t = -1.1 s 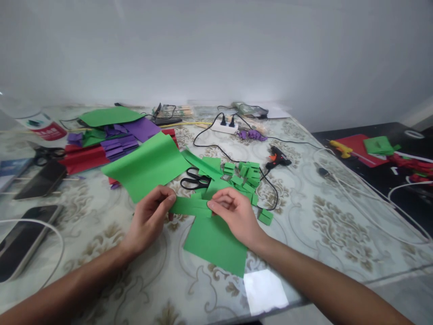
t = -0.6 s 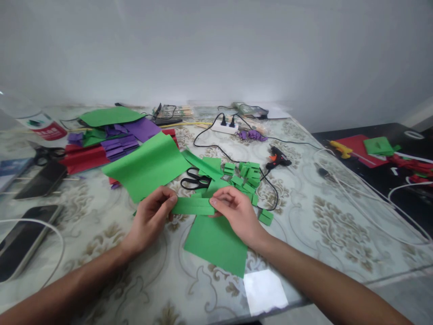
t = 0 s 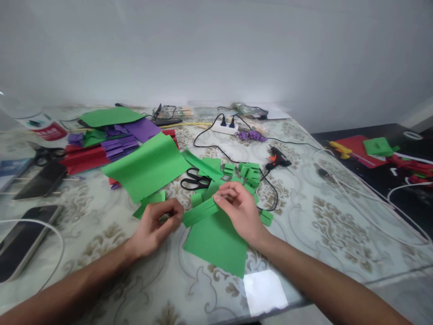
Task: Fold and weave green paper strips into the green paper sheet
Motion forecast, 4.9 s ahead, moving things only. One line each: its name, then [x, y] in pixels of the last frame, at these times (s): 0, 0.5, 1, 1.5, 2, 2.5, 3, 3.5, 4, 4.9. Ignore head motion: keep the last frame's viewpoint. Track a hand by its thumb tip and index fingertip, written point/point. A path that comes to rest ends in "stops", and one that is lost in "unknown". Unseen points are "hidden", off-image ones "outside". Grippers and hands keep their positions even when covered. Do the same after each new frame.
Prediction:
folded green paper strip: [202, 211] [196, 221] [194, 218] [194, 218] [194, 219] [194, 219] [193, 217] [192, 217] [193, 219] [205, 228]
left hand: [182, 212]/[180, 222] [190, 220]/[192, 224] [188, 220]/[190, 225] [188, 224]/[193, 223] [186, 223]/[194, 223] [187, 223]/[195, 221] [186, 218]/[191, 218] [187, 215]/[188, 218] [188, 214]/[189, 220] [198, 226]/[193, 233]
right hand: [214, 196]/[220, 191] [207, 208]/[211, 205] [207, 213]/[208, 215] [205, 215]/[206, 215] [203, 219]/[205, 220] [201, 219]/[206, 219] [199, 218]/[204, 212] [200, 211]/[206, 213] [198, 214]/[204, 218] [197, 219]/[207, 218]

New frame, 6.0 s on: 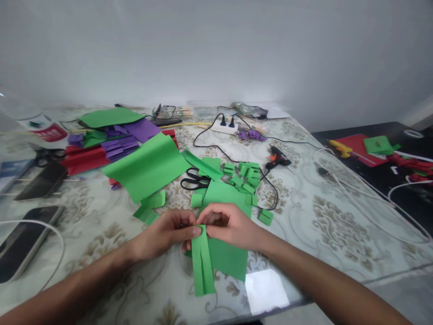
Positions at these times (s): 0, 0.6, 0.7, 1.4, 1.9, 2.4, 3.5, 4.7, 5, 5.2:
folded green paper strip: [202, 260] [204, 251] [204, 248] [202, 212] [199, 204] [197, 201] [200, 200] [198, 226] [199, 239] [201, 241]
left hand: [204, 230]/[197, 236] [202, 223]/[194, 232] [201, 221]/[193, 230] [191, 207]/[189, 209] [189, 201]/[184, 205] [187, 198]/[182, 201] [189, 200]/[182, 207] [191, 205]/[189, 215] [195, 213]/[190, 225] [197, 216]/[194, 227]
right hand: [201, 232]/[198, 227] [201, 213]/[201, 215] [195, 226]/[205, 223] [201, 211]/[206, 210] [211, 195]/[209, 200] [211, 197]/[206, 199] [212, 194]/[209, 197] [191, 226]/[216, 233] [190, 231]/[214, 234] [193, 223]/[207, 231]

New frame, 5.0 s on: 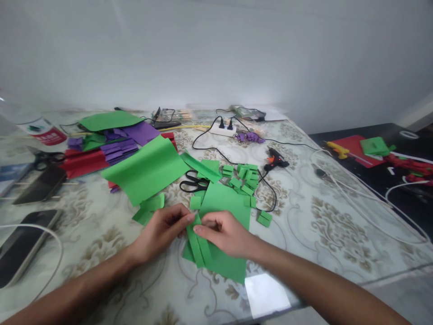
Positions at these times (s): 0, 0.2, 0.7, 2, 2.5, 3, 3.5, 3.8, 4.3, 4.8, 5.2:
folded green paper strip: [198, 242] [200, 244] [200, 250] [204, 256] [199, 258] [196, 255] [194, 257] [196, 263] [192, 251] [200, 248] [198, 248]
left hand: [194, 215]/[189, 227] [196, 218]/[193, 229] [196, 224]/[192, 235] [194, 227]/[190, 234] [195, 228]/[192, 236] [195, 226]/[191, 234] [194, 227]/[191, 235] [195, 232]/[192, 240] [191, 223]/[187, 231] stops
right hand: [189, 233]/[213, 237] [192, 225]/[206, 234] [195, 224]/[201, 225] [201, 231]/[202, 231] [196, 233]/[199, 233] [198, 231]/[200, 230] [198, 232]/[201, 228] [199, 237]/[201, 234] [200, 228]/[203, 226] [193, 226]/[203, 226] [193, 226]/[203, 226]

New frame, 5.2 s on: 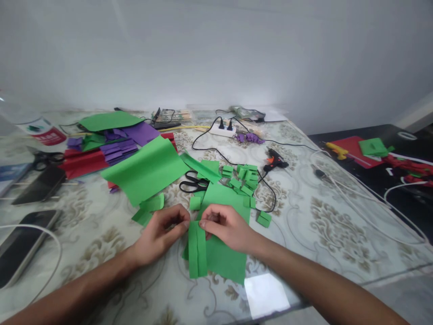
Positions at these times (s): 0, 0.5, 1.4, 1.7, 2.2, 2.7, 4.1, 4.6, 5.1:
folded green paper strip: [198, 248] [196, 242] [192, 236] [191, 234] [199, 239] [198, 241] [198, 246] [195, 249] [194, 249]
left hand: [191, 220]/[186, 229] [192, 216]/[188, 224] [194, 218]/[196, 215] [192, 215]/[198, 214] [194, 223]/[198, 216] [195, 226]/[201, 219] [197, 220]/[195, 222] stops
right hand: [193, 226]/[202, 226] [194, 222]/[203, 221] [198, 223]/[194, 209] [199, 219]/[196, 208] [204, 216]/[195, 212] [203, 219]/[195, 211] [197, 219]/[193, 226] [199, 220]/[191, 221] [199, 220]/[191, 220]

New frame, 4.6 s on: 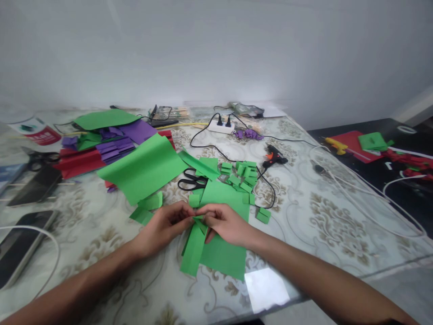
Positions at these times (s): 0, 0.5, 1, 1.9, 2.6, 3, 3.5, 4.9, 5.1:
folded green paper strip: [194, 246] [194, 247] [194, 246] [191, 236] [193, 239] [192, 242] stops
right hand: [199, 218]/[190, 218] [199, 218]/[190, 218] [198, 218]/[190, 218] [202, 215]/[197, 210] [202, 213]/[195, 213] [201, 214]/[193, 215] stops

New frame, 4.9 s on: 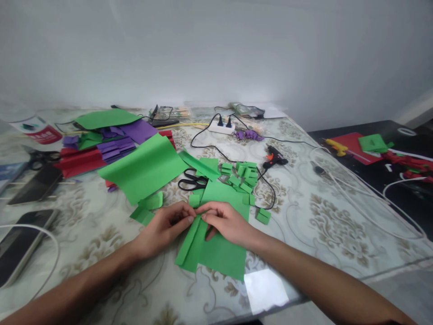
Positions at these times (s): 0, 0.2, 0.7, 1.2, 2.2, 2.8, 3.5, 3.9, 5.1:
folded green paper strip: [192, 243] [192, 243] [192, 243] [193, 242] [193, 239] [196, 237] [197, 242] [197, 245] [192, 254]
left hand: [196, 217]/[195, 221] [196, 217]/[195, 220] [196, 217]/[195, 221] [195, 216]/[194, 220] [194, 215]/[195, 216] [183, 232]/[205, 230] [182, 244]/[199, 251] [182, 239]/[193, 245] [185, 226]/[190, 239]
right hand: [198, 217]/[193, 216] [199, 216]/[193, 216] [200, 216]/[193, 216] [200, 215]/[194, 215] [201, 213]/[193, 212] [202, 209]/[194, 209] [199, 214]/[191, 215] [196, 220]/[189, 215] [190, 235]/[193, 230]

